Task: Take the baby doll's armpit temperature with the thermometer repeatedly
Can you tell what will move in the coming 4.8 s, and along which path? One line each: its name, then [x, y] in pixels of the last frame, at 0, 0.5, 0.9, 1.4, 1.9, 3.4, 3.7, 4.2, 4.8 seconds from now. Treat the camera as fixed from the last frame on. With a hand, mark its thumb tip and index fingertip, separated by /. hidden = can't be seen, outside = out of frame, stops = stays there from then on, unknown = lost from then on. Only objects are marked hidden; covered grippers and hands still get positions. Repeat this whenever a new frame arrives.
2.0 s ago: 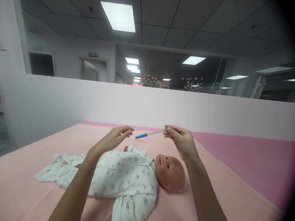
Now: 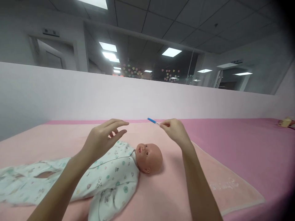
glass thermometer with blue end: [156, 123] [168, 163] [171, 167] stops
left hand: [125, 132]/[128, 127] [131, 146]/[131, 149] [129, 155]/[130, 157] [128, 156]/[130, 156] [125, 158]/[132, 153] [124, 159]/[129, 159] [124, 160]/[127, 161] [124, 158]/[129, 159] [125, 155]/[131, 152]
right hand: [164, 126]/[161, 130] [171, 162]/[172, 163] [130, 157]/[129, 157] [130, 160]/[130, 159] [132, 160]/[128, 162] [130, 159]/[125, 161] [131, 159]/[126, 161] [132, 159]/[127, 159] [130, 156]/[129, 157]

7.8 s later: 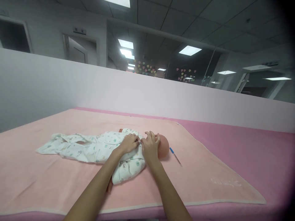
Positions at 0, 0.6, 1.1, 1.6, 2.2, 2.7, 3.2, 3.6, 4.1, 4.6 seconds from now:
left hand: [138, 142]/[139, 143] [132, 140]/[135, 142] [131, 138]/[132, 142] [129, 140]/[132, 141] [127, 137]/[131, 137] [126, 138]/[131, 138] [127, 137]/[131, 138] [126, 137]/[131, 138] stops
right hand: [144, 141]/[142, 142] [142, 146]/[138, 147] [141, 146]/[141, 144] [141, 145]/[140, 144] [132, 141]/[131, 142] [131, 142]/[131, 142] [132, 140]/[131, 142] [132, 144]/[130, 142] [132, 141]/[131, 143] [131, 143]/[131, 143]

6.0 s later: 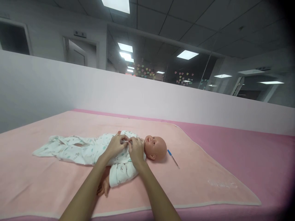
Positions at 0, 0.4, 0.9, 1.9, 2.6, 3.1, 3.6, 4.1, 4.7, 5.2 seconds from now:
left hand: [126, 142]/[130, 141] [126, 141]/[129, 141] [126, 140]/[129, 141] [127, 138]/[128, 143] [126, 141]/[129, 141] [126, 142]/[129, 142] [125, 143]/[128, 143] [126, 142]/[127, 144] [126, 141]/[128, 144] [122, 137]/[124, 139]

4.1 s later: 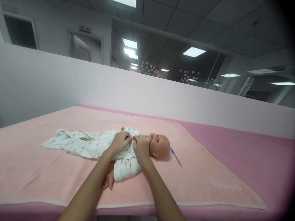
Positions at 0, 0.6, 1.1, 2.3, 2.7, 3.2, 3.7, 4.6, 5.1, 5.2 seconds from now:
left hand: [130, 138]/[131, 141] [130, 137]/[131, 141] [127, 133]/[128, 135] [118, 140]/[120, 139] [118, 140]/[120, 139] [118, 140]/[120, 140] [118, 140]/[120, 139] [118, 140]/[120, 140] [116, 140]/[119, 139] [114, 139]/[118, 138]
right hand: [135, 139]/[132, 141] [132, 140]/[133, 140] [132, 139]/[132, 139] [123, 141]/[121, 142] [122, 140]/[123, 141] [123, 139]/[123, 142] [121, 139]/[122, 141] [122, 140]/[122, 141] [122, 143]/[120, 143] [123, 143]/[121, 143]

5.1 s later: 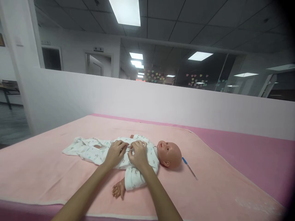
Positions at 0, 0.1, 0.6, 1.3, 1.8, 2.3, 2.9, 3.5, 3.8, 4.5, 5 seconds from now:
left hand: [127, 146]/[130, 146] [125, 146]/[129, 145] [127, 149]/[125, 151] [128, 148]/[130, 147] [129, 147]/[129, 148] [128, 146]/[129, 147] [128, 147]/[129, 146] [130, 150]/[131, 148] [130, 149]/[133, 146] [129, 148]/[130, 148] [129, 147]/[130, 147]
right hand: [133, 150]/[131, 150] [133, 150]/[131, 150] [131, 149]/[130, 148] [130, 147]/[130, 147] [132, 147]/[129, 146] [134, 147]/[129, 146] [134, 146]/[131, 147] [135, 147]/[132, 147] [138, 145]/[134, 142] [142, 144]/[139, 141] [142, 145]/[138, 144]

